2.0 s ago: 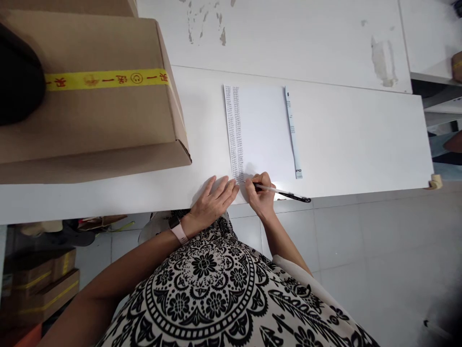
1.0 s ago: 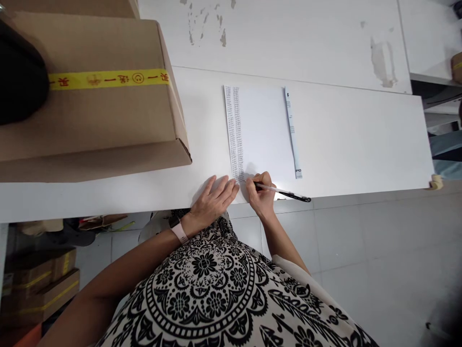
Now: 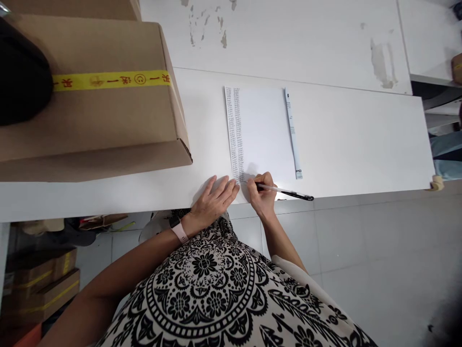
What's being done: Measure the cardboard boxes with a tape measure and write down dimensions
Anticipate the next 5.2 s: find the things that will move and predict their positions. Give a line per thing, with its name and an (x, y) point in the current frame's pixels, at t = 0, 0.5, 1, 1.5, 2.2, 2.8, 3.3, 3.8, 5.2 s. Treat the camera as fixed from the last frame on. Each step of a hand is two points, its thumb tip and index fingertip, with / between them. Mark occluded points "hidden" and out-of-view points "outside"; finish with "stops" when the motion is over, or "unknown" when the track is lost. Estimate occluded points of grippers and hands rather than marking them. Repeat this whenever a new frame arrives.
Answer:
black and clear pen: (281, 191) (281, 191) (283, 191) (269, 179) (237, 167) (223, 161) stops
yellow and black tape measure: (19, 72) (19, 72) (19, 72) (19, 72) (19, 72) hidden outside hidden (184, 121)
cardboard box with yellow tape stripe: (92, 102) (92, 102) (92, 102) (92, 102) (92, 102) (92, 102) (90, 165) hidden (121, 191)
left hand: (228, 198)/(239, 187) (227, 199)/(240, 187) (228, 198)/(239, 187) (228, 199)/(238, 187) (77, 168)/outside unknown
right hand: (249, 178)/(257, 186) (249, 178)/(257, 186) (252, 177)/(258, 185) (261, 159)/(254, 154) (247, 156)/(243, 139) (202, 168)/(212, 133) (165, 175)/(177, 120) (191, 192)/(200, 161) (209, 180)/(235, 141)

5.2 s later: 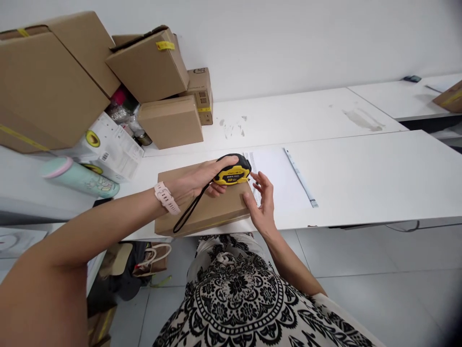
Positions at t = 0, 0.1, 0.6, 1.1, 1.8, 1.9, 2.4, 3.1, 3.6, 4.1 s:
yellow and black tape measure: (232, 170) (232, 169) (218, 176) (217, 174) (187, 190) (156, 204) (97, 252) (98, 248) (65, 267) (154, 254)
cardboard box with yellow tape stripe: (204, 202) (204, 203) (198, 219) (195, 211) (195, 211) (195, 211) (195, 211) (195, 211) (190, 206) (186, 179)
left hand: (239, 156)/(236, 177) (240, 157)/(235, 178) (221, 164)/(222, 179) (216, 163)/(222, 175) (184, 181)/(190, 189) (148, 199)/(160, 202) (74, 256)/(88, 255) (74, 253)/(93, 254) (30, 274)/(70, 244) (134, 267)/(161, 243)
right hand: (247, 194)/(257, 173) (246, 193)/(257, 169) (239, 191)/(232, 173) (230, 172)/(220, 164) (228, 177)/(220, 175) (227, 177)/(220, 175) (225, 179)/(218, 176) (224, 179)/(217, 176) (208, 236)/(192, 213) (217, 158)/(213, 150)

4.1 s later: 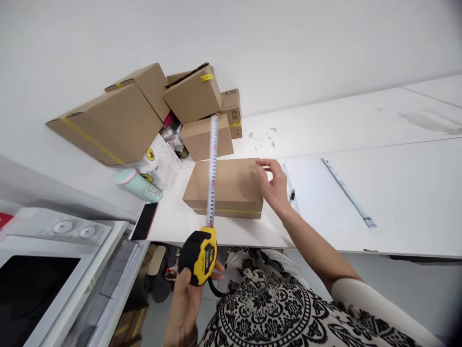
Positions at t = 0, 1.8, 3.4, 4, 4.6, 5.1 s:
yellow and black tape measure: (199, 255) hidden (258, 257) (291, 265) (275, 207) (275, 207)
right hand: (257, 168)/(251, 161) (278, 173)/(273, 170) unknown

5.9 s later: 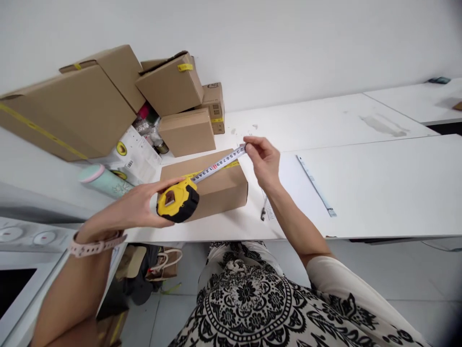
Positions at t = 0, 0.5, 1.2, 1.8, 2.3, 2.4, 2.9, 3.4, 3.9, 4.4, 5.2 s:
black and clear pen: (264, 206) (264, 206) (266, 202) (305, 203) (303, 214) (301, 214) (305, 211) stops
yellow and black tape measure: (178, 200) (168, 185) stops
left hand: (174, 219)/(186, 179) (167, 200)/(173, 168) (260, 242)/(262, 240) (278, 244)/(280, 222) (274, 238)/(278, 220) stops
right hand: (246, 145)/(242, 139) (239, 167)/(235, 155) (264, 205)/(268, 198) (307, 201)/(300, 205) (286, 204)/(291, 207) (285, 204)/(287, 205) (281, 209)/(283, 209) (281, 213)/(289, 218) stops

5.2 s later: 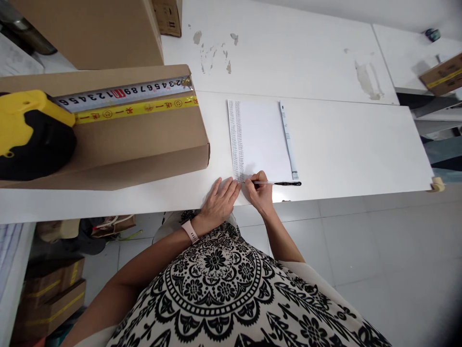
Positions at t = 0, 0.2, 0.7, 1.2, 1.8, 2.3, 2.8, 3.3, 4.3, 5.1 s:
black and clear pen: (271, 183) (272, 183) (272, 184) (272, 183) (273, 184) (274, 184) (274, 184) (274, 185) (282, 192) (261, 171)
left hand: (233, 202)/(240, 185) (233, 202)/(240, 185) (233, 202)/(240, 185) (233, 202)/(240, 185) (234, 201)/(240, 185) (233, 201)/(240, 185) (233, 201)/(240, 185) (233, 202)/(240, 185) (233, 202)/(240, 185) (45, 162)/outside
right hand: (246, 179)/(253, 185) (246, 178)/(253, 185) (246, 179)/(253, 184) (247, 179)/(254, 184) (247, 178)/(254, 184) (248, 179)/(254, 184) (248, 179)/(255, 184) (249, 179)/(255, 184) (260, 173)/(259, 174) (258, 153)/(260, 139)

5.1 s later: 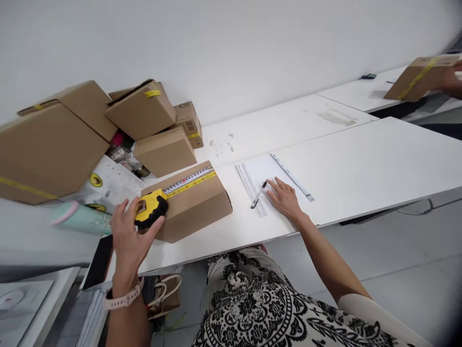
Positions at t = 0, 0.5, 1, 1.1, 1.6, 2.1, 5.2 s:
yellow and black tape measure: (151, 209) (160, 200) (119, 225) (127, 238) (117, 237) (157, 218) hidden
cardboard box with yellow tape stripe: (189, 201) (189, 201) (189, 201) (189, 201) (199, 202) (201, 214) (201, 214)
left hand: (160, 215)/(139, 195) (166, 203)/(153, 191) (96, 233)/(115, 209) (94, 251)/(120, 221) (73, 255)/(105, 224) (145, 216)/(145, 212) unknown
right hand: (269, 192)/(268, 181) (264, 196)/(264, 184) (265, 194)/(266, 181) (255, 196)/(255, 183) (233, 195)/(236, 178) (257, 182)/(257, 166) (219, 183)/(220, 183)

